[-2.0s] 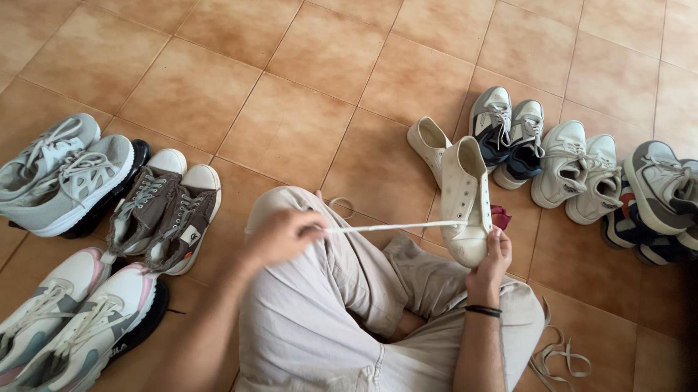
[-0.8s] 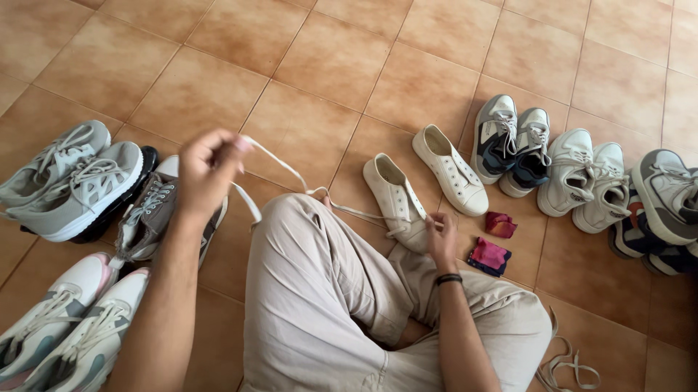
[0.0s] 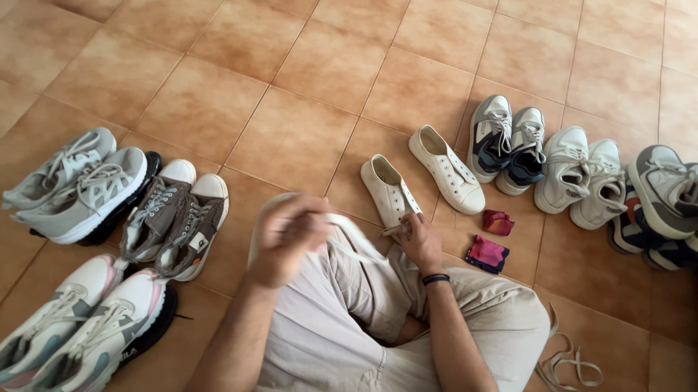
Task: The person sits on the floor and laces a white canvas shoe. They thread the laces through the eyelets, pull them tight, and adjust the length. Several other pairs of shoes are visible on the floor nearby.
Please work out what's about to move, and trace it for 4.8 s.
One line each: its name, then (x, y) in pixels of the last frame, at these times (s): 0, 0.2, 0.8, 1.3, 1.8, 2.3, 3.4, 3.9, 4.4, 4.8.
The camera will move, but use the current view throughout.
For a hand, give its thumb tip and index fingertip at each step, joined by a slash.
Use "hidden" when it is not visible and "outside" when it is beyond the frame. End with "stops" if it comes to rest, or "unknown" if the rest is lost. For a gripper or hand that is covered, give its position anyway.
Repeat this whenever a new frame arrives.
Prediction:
white canvas shoe: (392, 199) (392, 202) (384, 222) (384, 222) (396, 196) (405, 196) (407, 189) (404, 196) (403, 213) (403, 213)
white flat shoelace: (354, 237) (322, 230) (391, 219) (539, 228) (509, 237) (500, 230) (389, 213) (372, 214) (372, 220) (366, 224)
left hand: (324, 223)/(335, 217) (248, 239)/(272, 223) (279, 250)/(302, 227) (449, 182)/(449, 143) (394, 225)/(388, 220) (391, 221)/(391, 215) (378, 205)/(367, 211) (348, 198)/(328, 211) (334, 220)/(333, 234) (297, 239)/(312, 241)
right hand: (399, 232)/(403, 221) (396, 233)/(402, 226) (480, 222)/(477, 220) (632, 247)/(640, 238) (440, 223)/(437, 203) (416, 219)/(428, 212) (393, 227)/(401, 215) (391, 229)/(399, 217) (417, 212)/(427, 209) (420, 221)/(433, 223)

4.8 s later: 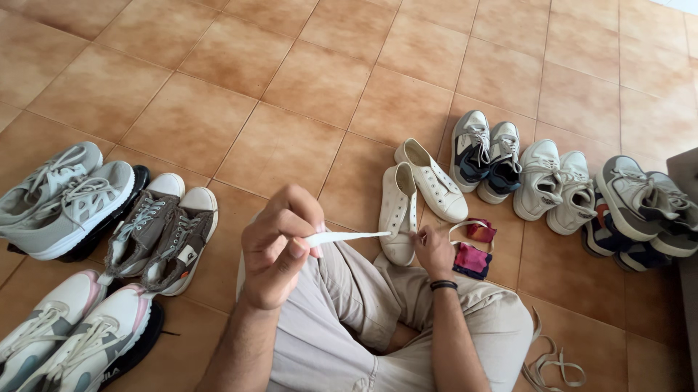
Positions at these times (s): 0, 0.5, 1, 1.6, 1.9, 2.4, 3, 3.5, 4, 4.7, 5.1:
white canvas shoe: (398, 213) (398, 213) (398, 213) (398, 213) (398, 213) (380, 214) (380, 209) (376, 201) (376, 200) (378, 266) (378, 266)
white flat shoelace: (360, 235) (378, 242) (477, 295) (537, 324) (370, 247) (312, 225) (255, 203) (261, 206) (248, 215) (399, 236) (471, 274)
left hand: (301, 243)/(313, 247) (276, 250)/(300, 260) (406, 303)/(418, 295) (357, 254)/(366, 241) (194, 233)/(205, 232) (207, 218)/(221, 218) (58, 188)/(63, 177) (51, 177)/(81, 165) (123, 190)/(156, 179) (273, 235)/(296, 230) (449, 287)/(467, 283)
right hand: (410, 234)/(423, 236) (453, 257)/(451, 267) (542, 329)/(527, 333) outside (571, 273)/(575, 264) (382, 264)/(387, 229) (384, 256)/(390, 221) (370, 239)/(383, 210) (372, 236)/(383, 211) (460, 249)/(452, 257) (534, 304)/(514, 314)

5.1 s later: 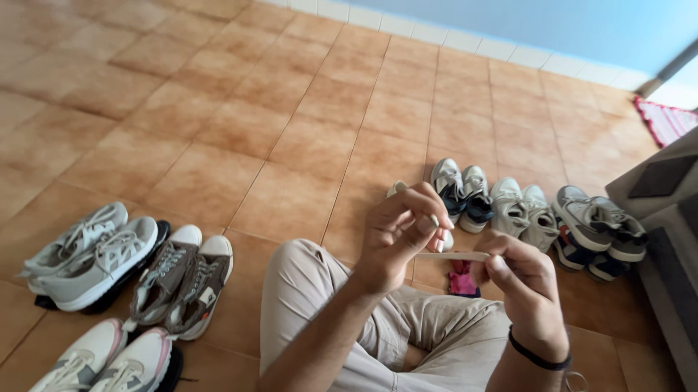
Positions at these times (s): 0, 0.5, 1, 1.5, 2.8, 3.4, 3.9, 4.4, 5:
white canvas shoe: (397, 191) (397, 191) (397, 191) (369, 227) (383, 246) (398, 250) stops
white flat shoelace: (449, 256) (457, 257) (373, 277) (340, 288) (403, 269) (427, 256) (470, 238) (510, 231) (507, 215)
left hand: (431, 221)/(440, 225) (444, 204)/(449, 194) (282, 221)/(261, 209) (382, 287)/(371, 285) (373, 273)/(368, 275) (376, 248)/(373, 253) (455, 238)/(449, 235) (466, 235)/(467, 224) (467, 231)/(459, 206)
right hand: (489, 258)/(480, 270) (519, 251)/(506, 254) (469, 271)/(475, 259) (388, 274)/(398, 277) (433, 271)/(442, 283) (490, 265)/(486, 273) (501, 240)/(490, 249) (517, 263)/(501, 234) (520, 228)/(520, 224)

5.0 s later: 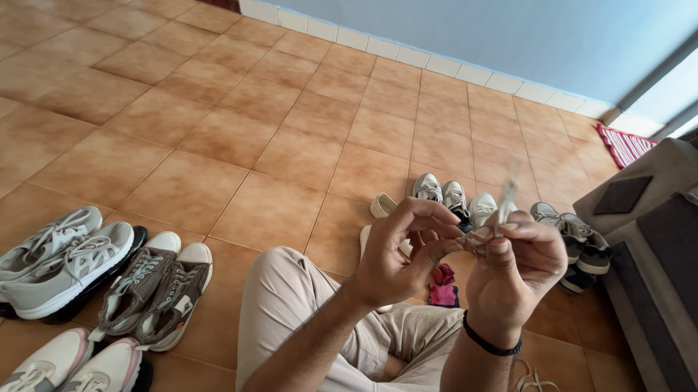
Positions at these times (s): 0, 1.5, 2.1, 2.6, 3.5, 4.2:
white canvas shoe: (371, 245) (374, 250) (376, 260) (386, 251) stops
white flat shoelace: (491, 226) (412, 290) (357, 282) (407, 270) (481, 239) (479, 234)
left hand: (454, 241)/(446, 217) (365, 279)/(363, 280) (350, 275)/(341, 281) (375, 263)/(370, 267) (467, 257)/(467, 242) (470, 235)/(469, 230)
right hand: (502, 239)/(503, 235) (365, 290)/(370, 266) (384, 288)/(395, 275) (441, 278)/(438, 291) (487, 255)/(487, 253) (491, 235)/(504, 228)

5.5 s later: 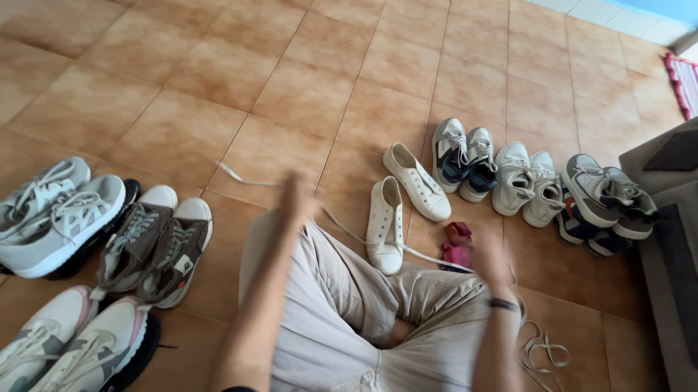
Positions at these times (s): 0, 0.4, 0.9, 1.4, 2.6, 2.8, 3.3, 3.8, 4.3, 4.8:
white canvas shoe: (385, 224) (379, 213) (382, 205) (387, 206) (390, 212) (389, 204) (389, 204) (386, 221) (382, 207) (373, 195)
white flat shoelace: (409, 249) (313, 205) (314, 206) (315, 203) (417, 239) (451, 246) (461, 245) (331, 183) (303, 156) (332, 203)
left hand: (317, 194)/(313, 183) (379, 242)/(370, 237) (377, 244)/(369, 238) (373, 241)/(370, 237) (392, 236)/(386, 220) (442, 241)/(445, 239) (444, 237)/(447, 245) (240, 114)/(241, 113) (198, 84)/(206, 94) (391, 190)/(392, 189)
right hand: (472, 239)/(472, 235) (386, 245)/(401, 249) (390, 242)/(398, 240) (396, 243)/(400, 243) (444, 246)/(440, 255) (469, 250)/(461, 258) (487, 244)/(483, 254) (390, 243)/(403, 234) (392, 228)/(398, 218) (395, 215)/(398, 204)

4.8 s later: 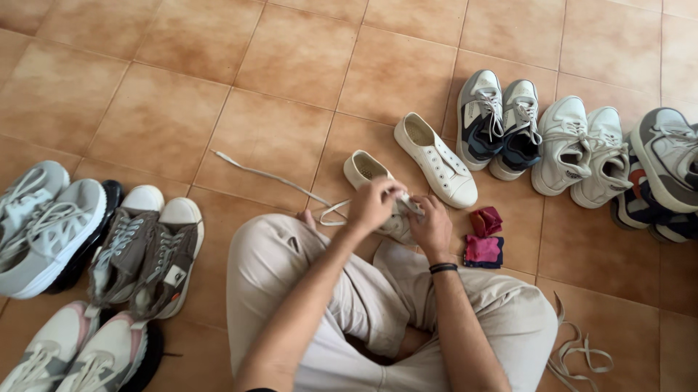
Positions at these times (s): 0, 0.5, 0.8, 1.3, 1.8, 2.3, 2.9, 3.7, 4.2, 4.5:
left hand: (401, 190)/(403, 187) (405, 202)/(406, 200) (402, 200)/(403, 198) (405, 200)/(409, 198) (400, 204)/(403, 199) (397, 201)/(399, 195) (397, 200)/(398, 195) (399, 205)/(400, 196) (398, 205)/(397, 201) (395, 205)/(394, 202)

